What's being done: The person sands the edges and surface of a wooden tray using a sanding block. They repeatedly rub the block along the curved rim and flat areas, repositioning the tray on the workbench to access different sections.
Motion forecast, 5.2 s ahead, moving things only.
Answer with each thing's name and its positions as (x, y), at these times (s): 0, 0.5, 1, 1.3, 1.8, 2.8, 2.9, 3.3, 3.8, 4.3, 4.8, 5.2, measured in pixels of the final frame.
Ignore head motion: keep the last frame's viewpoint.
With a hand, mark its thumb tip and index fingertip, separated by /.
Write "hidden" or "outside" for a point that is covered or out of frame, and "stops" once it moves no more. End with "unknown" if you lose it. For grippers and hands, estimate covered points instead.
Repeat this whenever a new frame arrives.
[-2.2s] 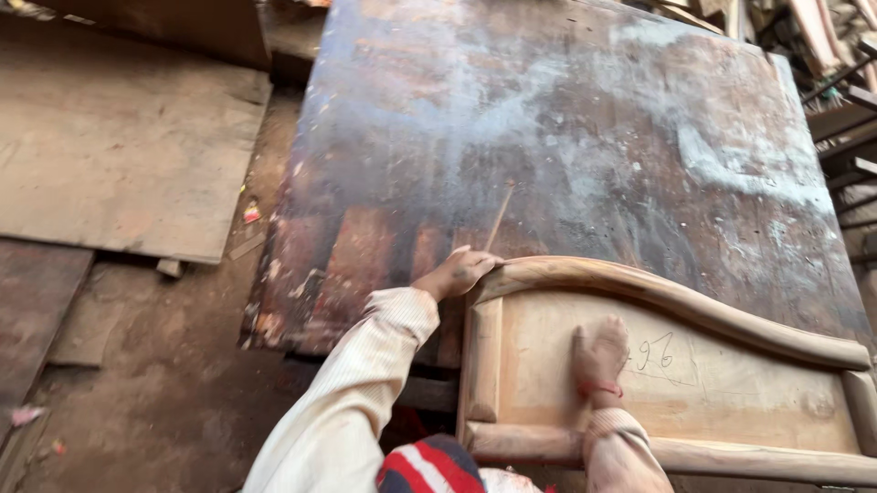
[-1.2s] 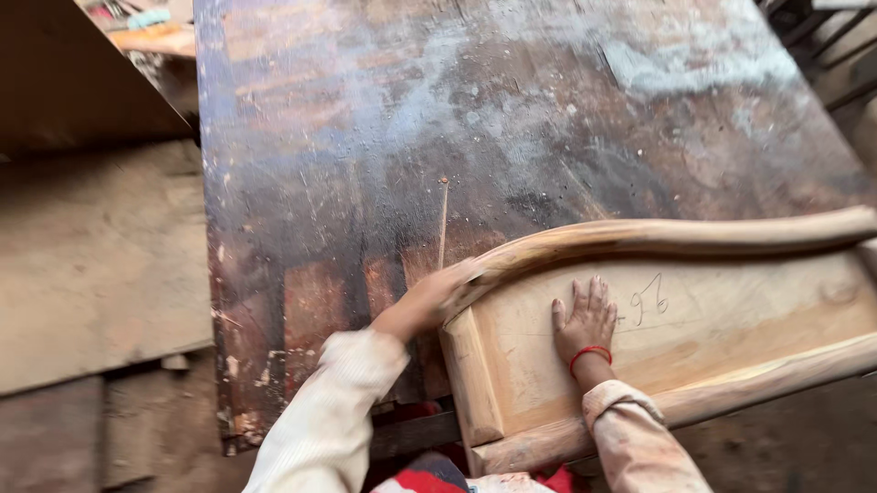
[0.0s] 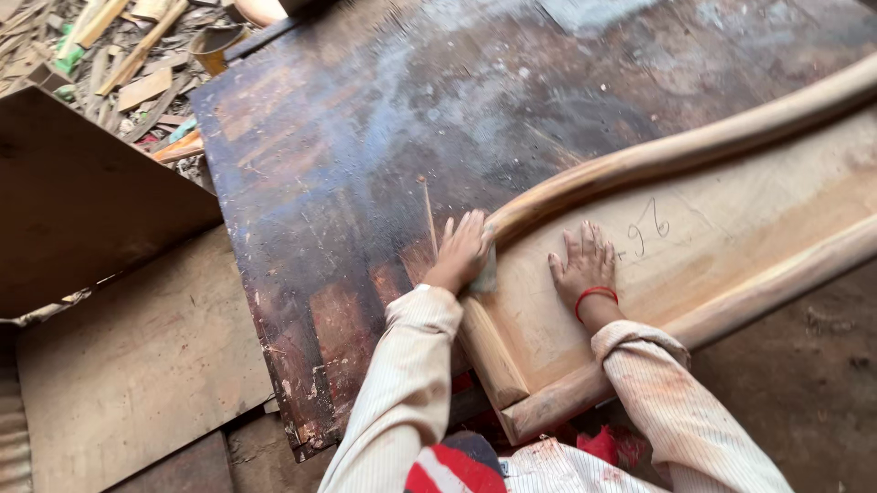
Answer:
wooden tray with curved rim: (665, 246) (666, 243) (662, 252) (672, 264) (678, 261) (672, 263) (673, 264) (673, 255) (662, 247) (645, 246) (644, 258) (651, 244)
dark gray sanding block: (481, 268) (494, 263) (464, 270) (491, 250) (532, 221) (531, 216) (504, 231) (509, 225) (493, 218) (435, 282) (436, 295) (426, 287)
left hand: (485, 235)/(475, 216) (498, 234)/(492, 210) (473, 279)/(459, 262) (497, 263)/(498, 250) (525, 241)/(535, 225) (530, 235)/(536, 196) (508, 250)/(511, 209) (516, 221)/(509, 191) (501, 232)/(497, 203) (447, 289)/(433, 293) (450, 290)/(444, 285) (433, 290)/(427, 289)
right hand: (554, 259)/(570, 232) (555, 260)/(570, 231) (552, 261)/(569, 234) (556, 265)/(573, 239) (557, 274)/(576, 248) (560, 273)/(577, 246) (561, 269)/(579, 243) (557, 269)/(572, 240) (554, 267)/(567, 237) (550, 260)/(565, 232) (550, 256)/(564, 229) (553, 248)/(567, 222)

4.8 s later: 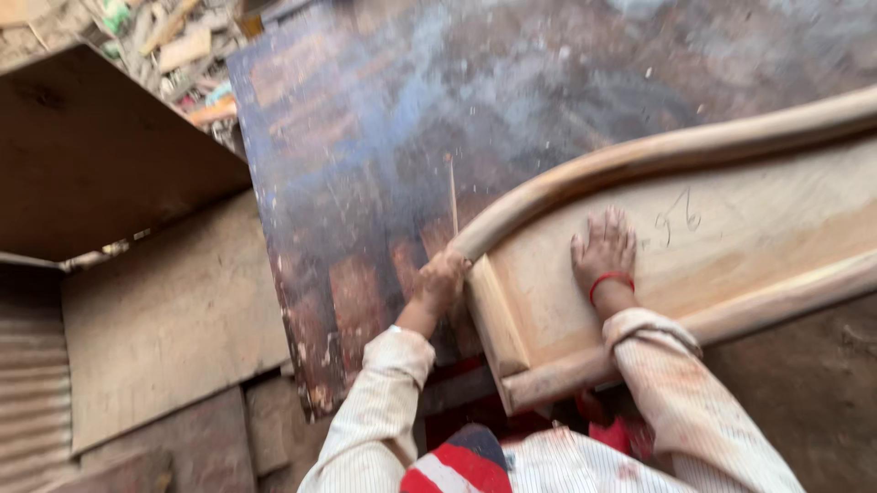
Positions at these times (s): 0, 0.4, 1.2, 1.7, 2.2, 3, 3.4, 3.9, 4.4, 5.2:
wooden tray with curved rim: (682, 242) (692, 229) (669, 274) (685, 289) (692, 274) (697, 275) (701, 259) (699, 262) (688, 254) (671, 249)
dark gray sanding block: (459, 260) (450, 251) (460, 263) (472, 284) (476, 294) (467, 261) (462, 257) (468, 284) (471, 289) (462, 348)
left hand: (474, 256)/(469, 251) (456, 255)/(451, 253) (478, 279)/(468, 263) (483, 299)/(479, 280) (482, 309)/(467, 284) (474, 269)/(464, 251) (470, 276)/(473, 262) (474, 301)/(466, 279) (473, 300)/(464, 275) (460, 356)/(451, 332)
right hand: (581, 232)/(600, 206) (585, 224)/(604, 198) (591, 267)/(610, 241) (591, 260)/(610, 235) (593, 260)/(612, 235) (594, 251)/(612, 225) (592, 249)/(612, 221) (589, 248)/(608, 221) (586, 243)/(604, 216) (580, 239)/(599, 213)

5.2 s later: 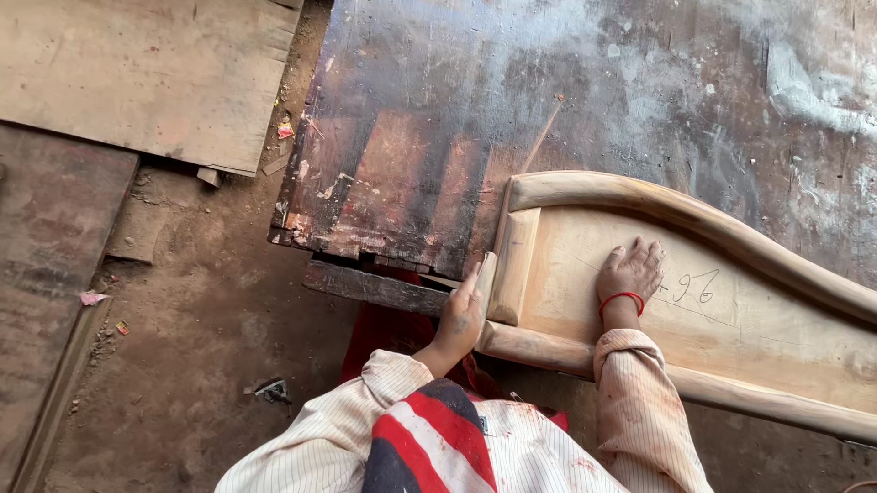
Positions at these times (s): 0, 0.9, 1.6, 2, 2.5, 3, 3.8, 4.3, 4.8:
wooden tray with curved rim: (689, 297) (712, 297) (727, 298) (752, 324) (712, 314) (691, 342) (663, 309) (680, 319) (677, 309)
dark gray sanding block: (485, 278) (532, 274) (542, 335) (525, 294) (542, 294) (525, 323) (551, 358) (579, 386) (577, 401)
left hand: (481, 284)/(482, 258) (522, 295)/(531, 270) (534, 332)/(538, 322) (524, 312)/(521, 299) (546, 299)/(545, 290) (536, 324)/(537, 313) (545, 367)/(542, 354) (511, 341)/(507, 327) (536, 345)/(536, 326)
right hand: (622, 248)/(646, 237) (624, 251)/(648, 238) (626, 252)/(649, 238) (651, 263)/(672, 253) (668, 370)/(670, 359) (652, 382)/(682, 378) (581, 369)/(580, 356) (578, 371)/(614, 392) (568, 379)/(621, 395)

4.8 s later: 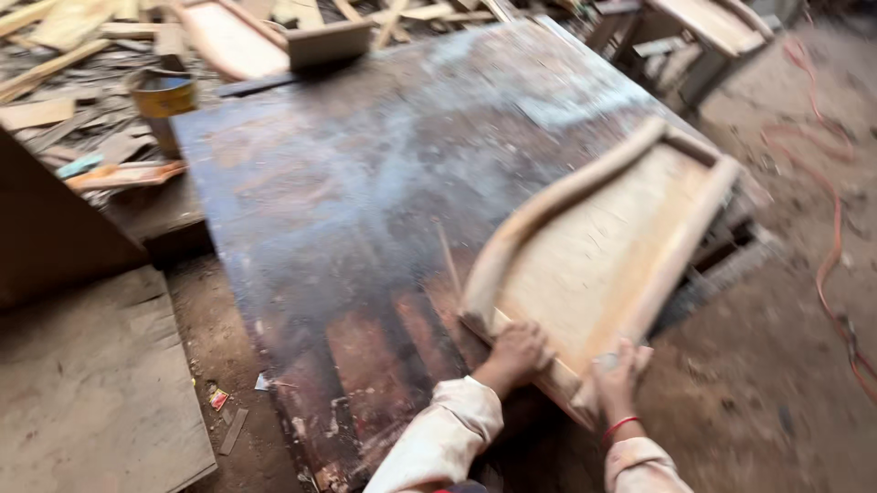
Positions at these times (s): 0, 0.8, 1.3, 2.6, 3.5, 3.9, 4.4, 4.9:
wooden tray with curved rim: (599, 253) (573, 252) (590, 238) (598, 237) (578, 244) (579, 265) (582, 253) (591, 238)
dark gray sanding block: (608, 364) (592, 399) (602, 408) (606, 392) (622, 437) (628, 379) (619, 389) (634, 357)
left hand: (552, 353)/(539, 341) (546, 354)/(534, 346) (551, 355)/(538, 350) (551, 353)/(539, 351) (552, 354)/(542, 352) (548, 369)/(538, 365) (550, 366)/(541, 361) (544, 354)/(535, 351)
right hand: (589, 357)/(625, 333) (589, 367)/(635, 351) (597, 382)/(636, 369) (598, 384)/(629, 362) (616, 412)/(638, 415) (606, 389)/(623, 392) (601, 396)/(627, 394) (622, 341)/(647, 329)

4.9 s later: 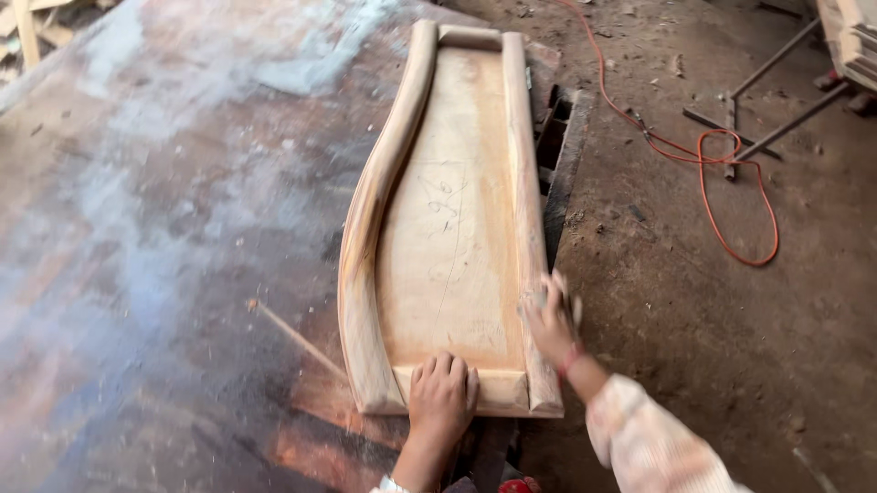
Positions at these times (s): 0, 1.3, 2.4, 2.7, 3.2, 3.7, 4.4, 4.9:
wooden tray with curved rim: (449, 212) (479, 210) (487, 200) (502, 212) (506, 217) (506, 192) (511, 185) (500, 178)
dark gray sanding block: (541, 294) (552, 241) (586, 166) (570, 179) (575, 196) (560, 135) (569, 134) (564, 104)
left hand: (471, 369)/(459, 370) (481, 375)/(470, 376) (482, 372)/(476, 374) (503, 370)/(497, 372) (502, 354)/(495, 353) (507, 333)/(503, 345) (498, 317)/(495, 324) (496, 315)/(492, 321)
right hand: (524, 285)/(538, 260) (543, 257)/(559, 236) (569, 169)/(579, 143) (565, 194)/(576, 173) (565, 206)/(565, 200) (556, 169)/(554, 169) (574, 159)/(569, 161) (561, 128)/(556, 134)

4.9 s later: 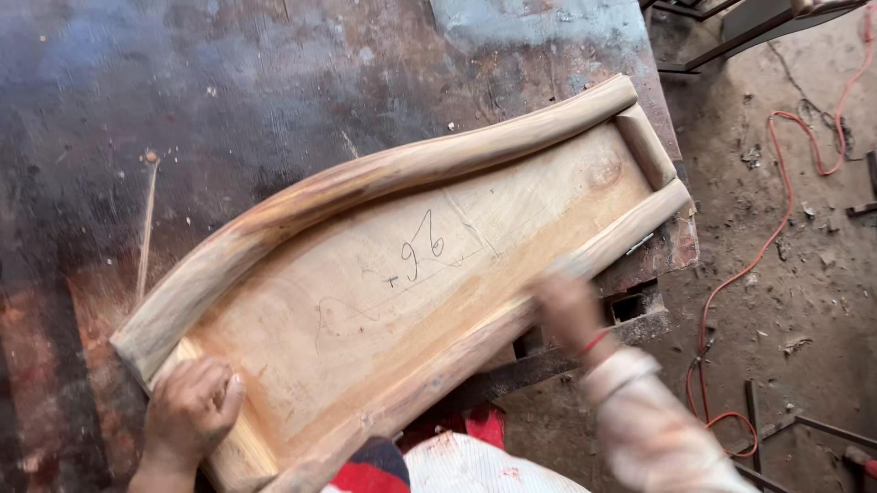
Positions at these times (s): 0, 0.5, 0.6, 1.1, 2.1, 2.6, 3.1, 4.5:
wooden tray with curved rim: (425, 267) (430, 281) (439, 273) (377, 307) (351, 299) (392, 309) (375, 302) (421, 310)
dark gray sanding block: (565, 278) (551, 293) (478, 332) (285, 360) (124, 307) (179, 322) (182, 287) (259, 290)
left hand: (235, 375)/(227, 375) (202, 358)/(171, 323) (199, 345)/(146, 303) (259, 396)/(249, 334) (144, 314)/(139, 299) (189, 326)/(187, 316) (199, 284)/(204, 279) (268, 321)/(288, 279)
right hand: (537, 294)/(527, 293) (516, 305)/(509, 302) (447, 354)/(446, 351) (329, 335)/(311, 334) (309, 465)/(318, 462) (337, 299)/(367, 283) (311, 304)/(351, 283) (331, 305)/(371, 286)

